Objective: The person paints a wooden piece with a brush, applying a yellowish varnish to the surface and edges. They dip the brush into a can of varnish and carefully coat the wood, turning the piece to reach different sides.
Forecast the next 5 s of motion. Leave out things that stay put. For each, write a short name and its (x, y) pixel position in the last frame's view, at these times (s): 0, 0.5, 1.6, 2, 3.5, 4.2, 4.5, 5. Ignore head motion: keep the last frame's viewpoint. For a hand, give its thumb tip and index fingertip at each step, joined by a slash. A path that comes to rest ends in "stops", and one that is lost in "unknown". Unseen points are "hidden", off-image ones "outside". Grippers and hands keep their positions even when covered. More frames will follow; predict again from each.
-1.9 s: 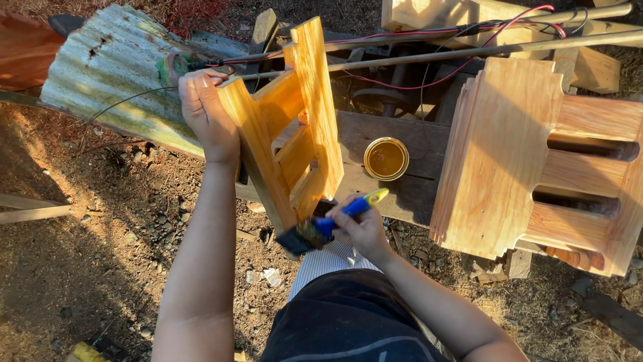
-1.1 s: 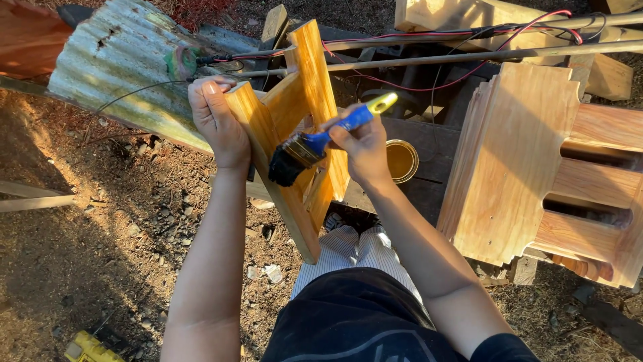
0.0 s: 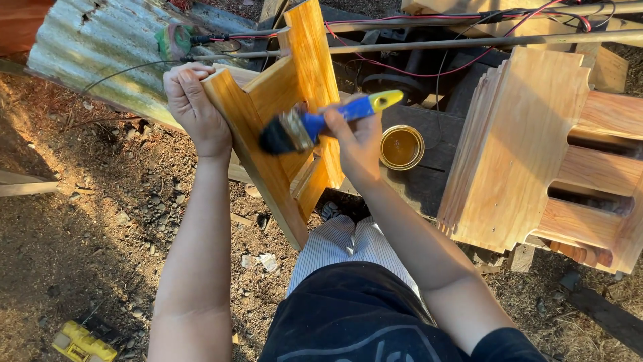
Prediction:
varnished slatted wooden piece: (279, 119) (283, 119) (293, 134) (296, 141) (293, 136) (291, 135) (279, 139) (251, 149)
blue-handled paintbrush: (321, 123) (338, 143) (323, 168) (328, 173) (351, 199) (326, 236) (346, 207) (318, 210)
left hand: (184, 74)/(202, 79) (175, 73)/(194, 80) (189, 108)/(204, 115) (201, 105)/(216, 112) (196, 85)/(211, 92) (195, 64)/(208, 73) (178, 73)/(193, 80) (143, 103)/(159, 108)
right hand: (327, 117)/(341, 103) (351, 134)/(360, 132) (341, 165)/(348, 169) (344, 160)/(354, 162) (367, 192)/(376, 189) (333, 243)/(338, 236) (360, 199)/(369, 184) (327, 206)/(336, 193)

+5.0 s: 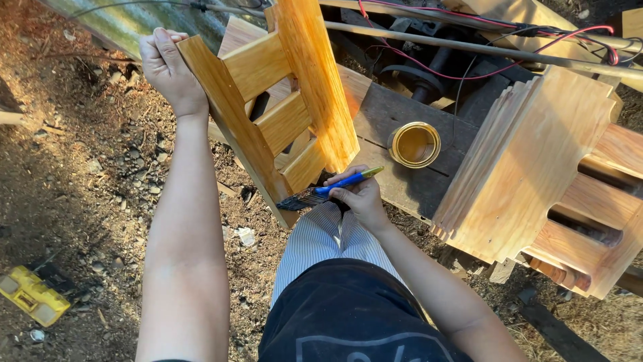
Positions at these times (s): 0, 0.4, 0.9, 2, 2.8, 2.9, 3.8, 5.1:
varnished slatted wooden piece: (279, 113) (242, 113) (213, 112) (255, 133) (269, 118) (266, 114) (255, 121) (255, 121)
blue-handled paintbrush: (323, 191) (311, 183) (266, 145) (324, 179) (366, 149) (366, 137) (321, 47) (339, 61)
left hand: (159, 34)/(175, 46) (138, 61)/(157, 70) (139, 67)/(160, 77) (169, 111)/(193, 104) (192, 96)/(209, 103) (193, 100)/(204, 109) (245, 251)/(265, 251) (251, 248)/(271, 248)
right hand: (334, 189)/(345, 177) (317, 180)/(325, 167) (264, 146)/(269, 131) (329, 180)/(335, 171) (367, 148)/(372, 142) (365, 136)/(368, 132) (318, 43)/(324, 36) (337, 58)/(343, 56)

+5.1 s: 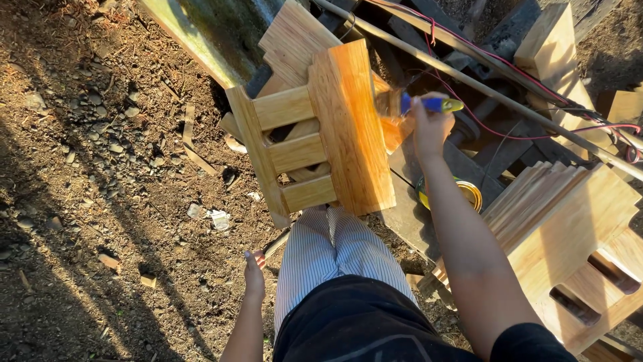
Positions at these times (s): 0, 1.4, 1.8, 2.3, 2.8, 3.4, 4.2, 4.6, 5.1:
blue-handled paintbrush: (414, 104) (449, 128) (369, 213) (300, 208) (312, 233) (334, 211) (337, 210) (326, 204) (321, 233)
left hand: (246, 251)/(262, 250) (303, 231)/(301, 232) (256, 231)/(269, 230) (257, 240)/(279, 225) (256, 252)/(273, 240) (254, 302)/(267, 304) (271, 299)/(277, 306) (272, 299)/(275, 301) (278, 301)/(277, 302)
right hand: (413, 100)/(419, 101) (463, 123)/(466, 122) (373, 211)/(374, 207) (298, 209)/(300, 205) (320, 245)/(314, 242) (339, 219)/(339, 215) (338, 214)/(340, 211) (326, 213)/(328, 210) (327, 239)/(326, 235)

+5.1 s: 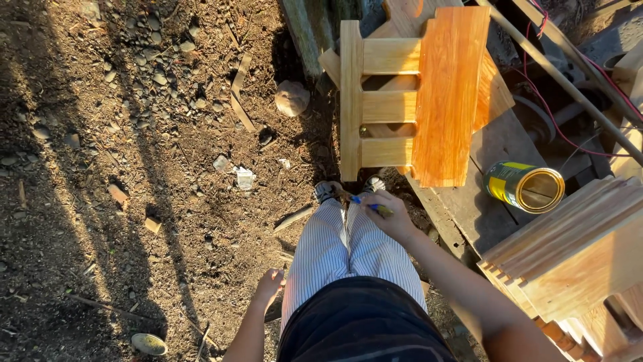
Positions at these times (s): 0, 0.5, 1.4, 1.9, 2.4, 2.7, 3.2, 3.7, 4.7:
blue-handled paintbrush: (359, 200) (359, 124) (345, 91) (404, 159) (467, 220) (413, 209) (404, 171) (409, 136) (437, 189)
left hand: (283, 269)/(280, 271) (274, 266)/(273, 270) (262, 264)/(263, 266) (253, 254)/(254, 256) (237, 245)/(236, 247) (236, 242)/(235, 242) (229, 256)/(228, 257) (241, 253)/(239, 254) (297, 203)/(295, 207)
right hand: (364, 209)/(364, 204) (360, 134)/(360, 134) (345, 107)/(341, 101) (403, 160)/(408, 156) (464, 222)/(470, 221) (422, 212)/(426, 204) (400, 185)/(394, 171) (408, 138)/(406, 129) (434, 184)/(434, 186)

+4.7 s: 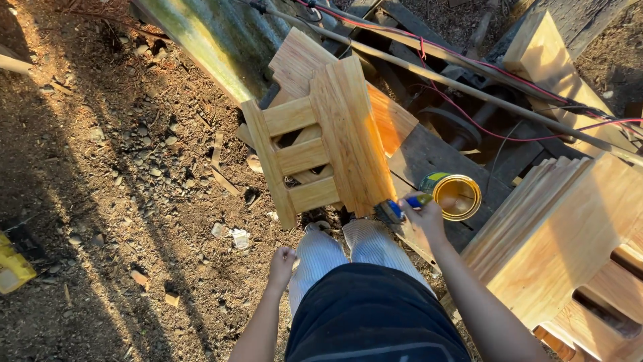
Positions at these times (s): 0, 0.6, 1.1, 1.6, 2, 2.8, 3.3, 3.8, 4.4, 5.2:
varnished slatted wooden piece: (321, 144) (321, 144) (321, 144) (321, 144) (321, 144) (321, 144) (324, 152) (320, 147) (318, 112) (341, 110)
blue-handled paintbrush: (404, 206) (419, 223) (508, 222) (480, 209) (483, 208) (503, 223) (494, 229) (482, 219) (473, 222) (470, 217)
left hand: (293, 248)/(294, 252) (303, 234)/(294, 226) (292, 237)/(290, 239) (277, 230)/(290, 230) (273, 232)/(287, 230) (267, 229)/(286, 230) (266, 229)/(286, 230) (269, 232)/(276, 225) (270, 204)/(252, 190) (296, 203)/(282, 176)
right hand: (399, 203)/(402, 204) (420, 218)/(419, 216) (514, 225)/(517, 222) (476, 209)/(481, 204) (481, 209)/(485, 206) (528, 226)/(532, 223) (537, 244)/(531, 243) (525, 242)/(517, 242) (500, 248)/(500, 241) (478, 239)/(472, 250)

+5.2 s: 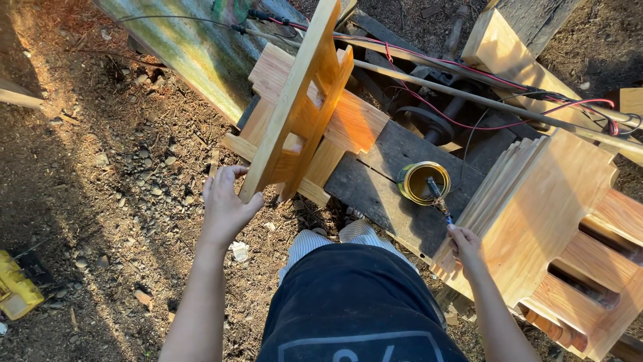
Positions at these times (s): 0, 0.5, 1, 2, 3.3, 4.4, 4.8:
varnished slatted wooden piece: (301, 113) (311, 107) (311, 111) (311, 123) (272, 106) (259, 125) (256, 126)
blue-handled paintbrush: (442, 206) (443, 209) (440, 212) (454, 209) (349, 198) (392, 185) (333, 191)
left hand: (259, 196)/(245, 172) (311, 152)/(283, 89) (339, 59)/(299, 11) (358, 43)/(328, 51) (192, 138)/(176, 105) (175, 175)/(161, 142) (172, 169)/(162, 152)
right hand: (451, 227)/(448, 238) (446, 225)/(440, 237) (443, 226)/(434, 241) (440, 223)/(437, 240) (367, 211)/(362, 211) (432, 164)/(425, 160) (359, 166)/(353, 176)

